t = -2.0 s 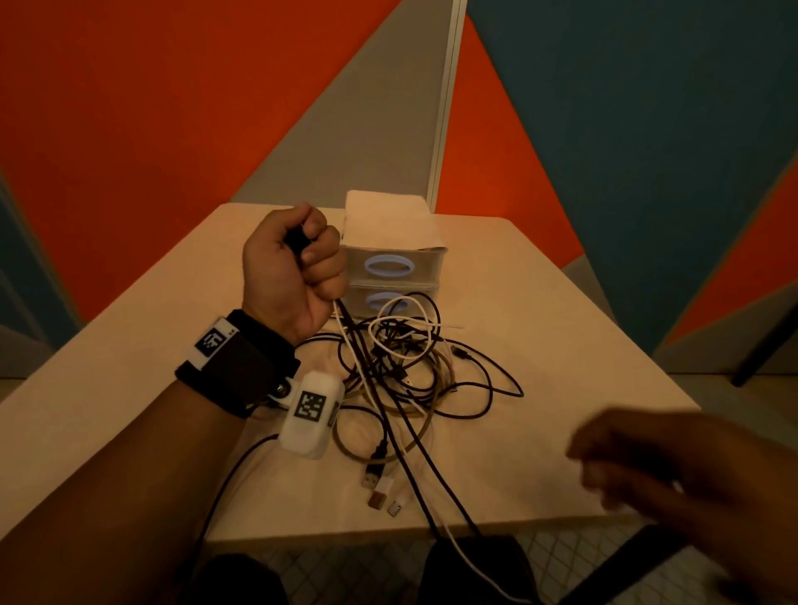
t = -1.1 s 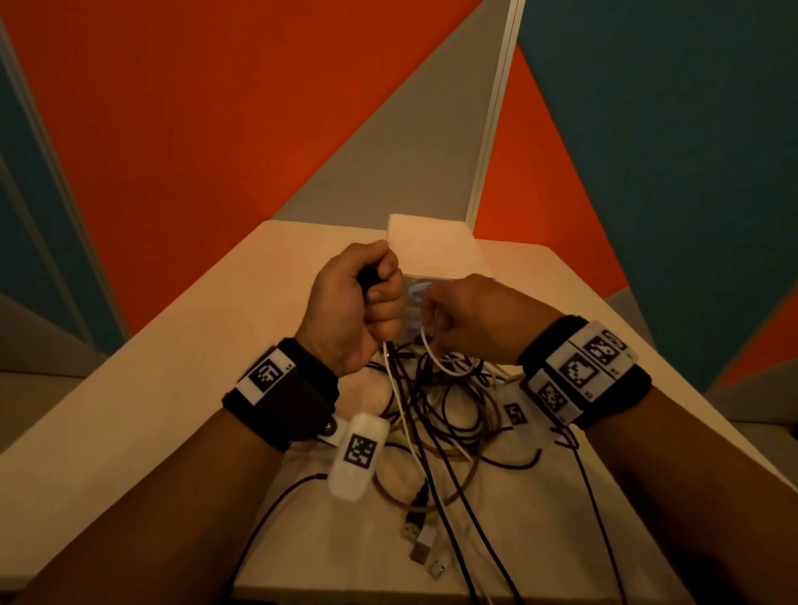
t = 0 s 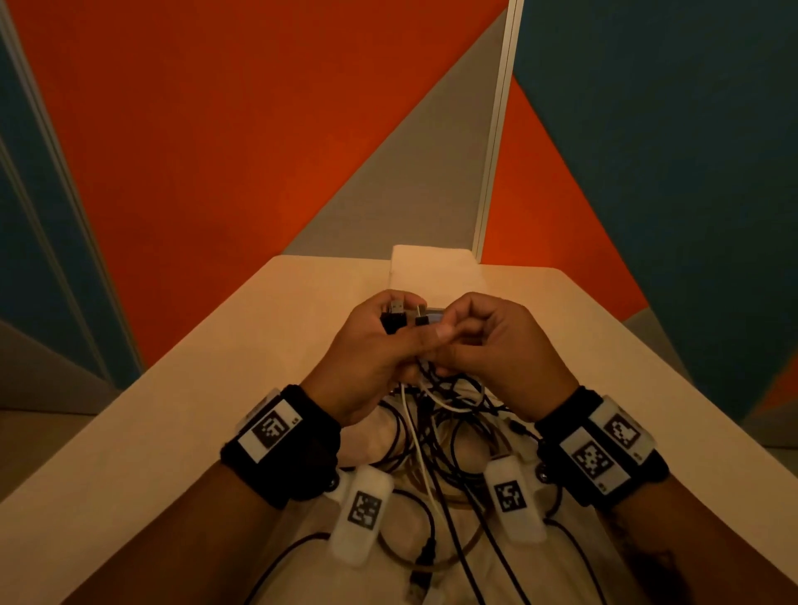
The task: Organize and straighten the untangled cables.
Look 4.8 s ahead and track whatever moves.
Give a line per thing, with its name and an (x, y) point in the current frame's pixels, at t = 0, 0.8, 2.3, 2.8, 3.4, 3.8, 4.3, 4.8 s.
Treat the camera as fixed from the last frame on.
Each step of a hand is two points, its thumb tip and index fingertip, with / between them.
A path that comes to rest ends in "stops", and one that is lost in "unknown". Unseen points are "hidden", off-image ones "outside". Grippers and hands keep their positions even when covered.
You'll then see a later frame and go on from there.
bundle of straightened black and white cables: (415, 437) (393, 416) (383, 412) (396, 432) (396, 448) (392, 411) (382, 440) (386, 450)
tangled pile of cables: (449, 437) (446, 459) (454, 440) (448, 452) (448, 438) (446, 455) (441, 435) (451, 425)
thin black cable: (421, 324) (394, 361) (406, 282) (422, 270) (425, 271) (358, 241) (397, 259) (390, 273)
left hand: (446, 333)/(426, 314) (327, 255)/(333, 272) (348, 246)/(351, 277) (385, 273)/(398, 296) (431, 321)/(435, 329) (363, 262)/(366, 267) (415, 309)/(419, 307) (414, 300)/(420, 308)
right hand: (430, 349)/(442, 335) (421, 389)/(411, 397) (482, 353)/(468, 351) (419, 364)/(410, 336) (429, 347)/(439, 365) (409, 410)/(407, 412) (424, 351)/(428, 379) (453, 307)/(436, 331)

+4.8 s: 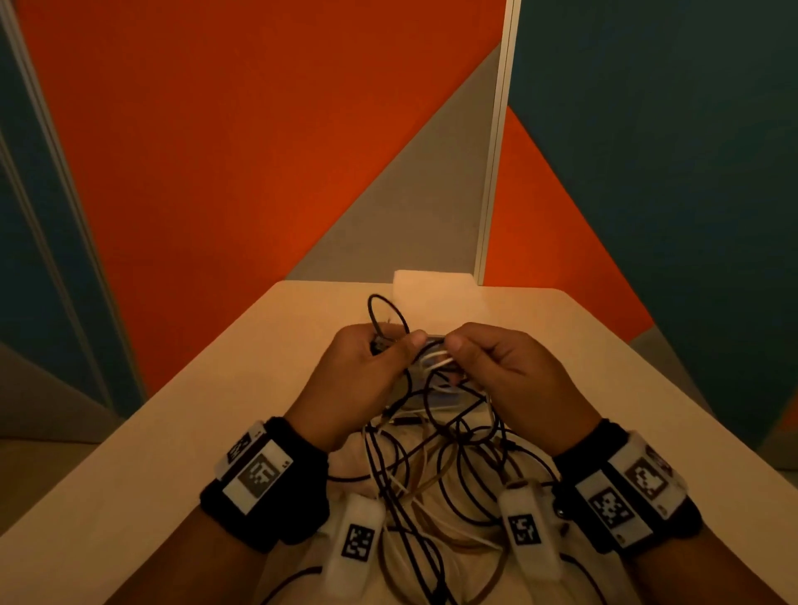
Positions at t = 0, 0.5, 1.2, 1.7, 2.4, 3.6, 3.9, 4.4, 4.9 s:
bundle of straightened black and white cables: (387, 486) (396, 480) (383, 467) (383, 476) (338, 426) (382, 496) (361, 445) (349, 433) (373, 477)
tangled pile of cables: (455, 455) (458, 461) (459, 452) (455, 457) (443, 470) (434, 477) (421, 480) (442, 480) (446, 473)
thin black cable: (389, 303) (417, 340) (426, 324) (356, 298) (342, 299) (387, 289) (292, 269) (316, 293) (409, 254)
left hand: (414, 330)/(420, 336) (409, 317)/(333, 249) (402, 312)/(409, 299) (408, 328)/(409, 354) (247, 253)/(260, 284) (415, 353)/(396, 387) (312, 290)/(321, 318) (260, 268)/(275, 297) (420, 337)/(399, 362)
right hand: (453, 337)/(436, 361) (452, 340)/(438, 366) (468, 326)/(448, 341) (443, 364)/(449, 351) (442, 400)/(446, 399) (422, 388)/(438, 380) (422, 446)/(443, 462) (432, 411)/(489, 418) (442, 358)/(439, 382)

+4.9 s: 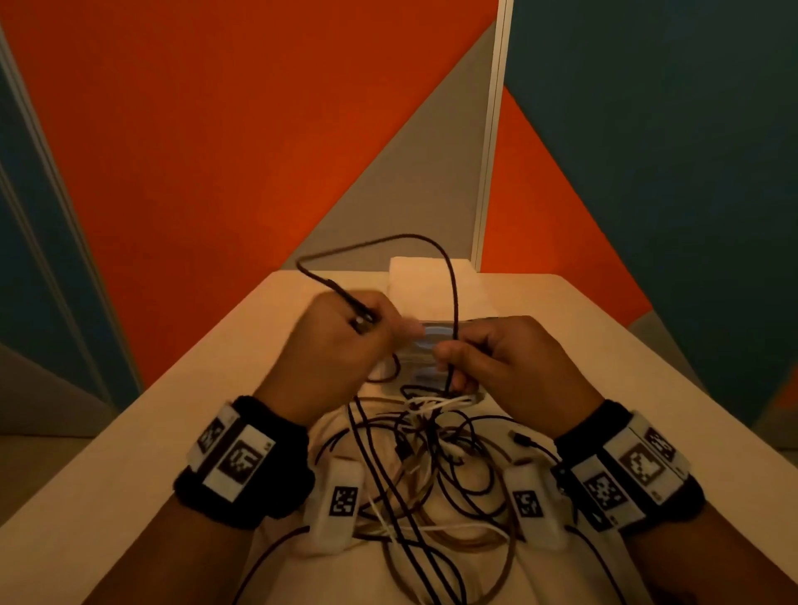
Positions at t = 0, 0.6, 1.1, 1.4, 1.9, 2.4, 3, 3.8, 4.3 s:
bundle of straightened black and white cables: (373, 462) (387, 468) (393, 473) (401, 467) (404, 483) (398, 475) (388, 458) (393, 463) hidden
tangled pile of cables: (446, 455) (434, 446) (425, 434) (429, 424) (423, 424) (427, 427) (431, 426) (429, 447) (429, 447)
thin black cable: (405, 236) (376, 240) (344, 247) (341, 246) (332, 257) (332, 271) (326, 272) (358, 291) hidden
left hand: (418, 320)/(396, 346) (420, 330)/(421, 340) (414, 315)/(416, 334) (412, 314)/(415, 326) (410, 305)/(409, 323) (398, 302)/(402, 326) (380, 286)/(386, 314) (385, 288)/(389, 319) unknown
right hand: (440, 342)/(437, 366) (422, 387)/(427, 360) (440, 358)/(439, 375) (462, 369)/(426, 351) (427, 375)/(422, 381) (427, 384)/(435, 380) (441, 358)/(445, 335) (475, 328)/(450, 333) unknown

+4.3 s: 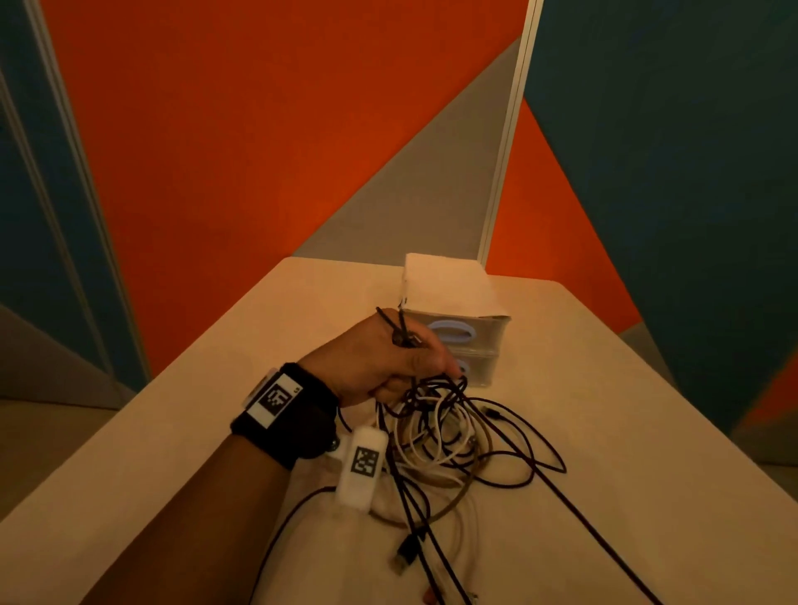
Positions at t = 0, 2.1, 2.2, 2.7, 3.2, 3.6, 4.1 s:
white USB cable: hidden (447, 550) (447, 550) (447, 550) (447, 550) (435, 448) (424, 341)

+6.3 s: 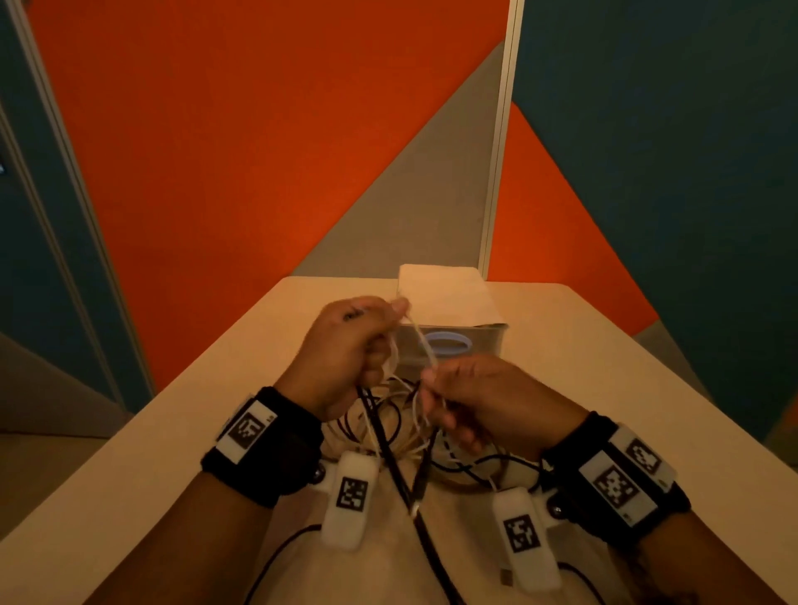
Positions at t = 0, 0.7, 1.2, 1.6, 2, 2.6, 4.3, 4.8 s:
bundle of straightened black and white cables: (388, 455) (380, 488) (387, 485) (369, 424) (384, 488) (360, 422) (393, 468) hidden
tangled pile of cables: (418, 437) (426, 448) (420, 451) (416, 434) (437, 440) (422, 440) (439, 443) (452, 447)
white USB cable: (421, 339) (434, 289) (408, 291) (334, 307) (413, 279) (336, 301) (406, 280) hidden
left hand: (403, 307)/(383, 334) (441, 349)/(421, 385) (417, 344)/(410, 376) (305, 269)/(305, 293) (447, 353)/(423, 382) (307, 246)/(307, 291) (417, 321)/(413, 342) unknown
right hand: (423, 371)/(423, 410) (427, 360)/(419, 396) (416, 377)/(414, 409) (410, 403)/(403, 426) (428, 370)/(422, 391) (418, 391)/(410, 413) (422, 360)/(426, 402) unknown

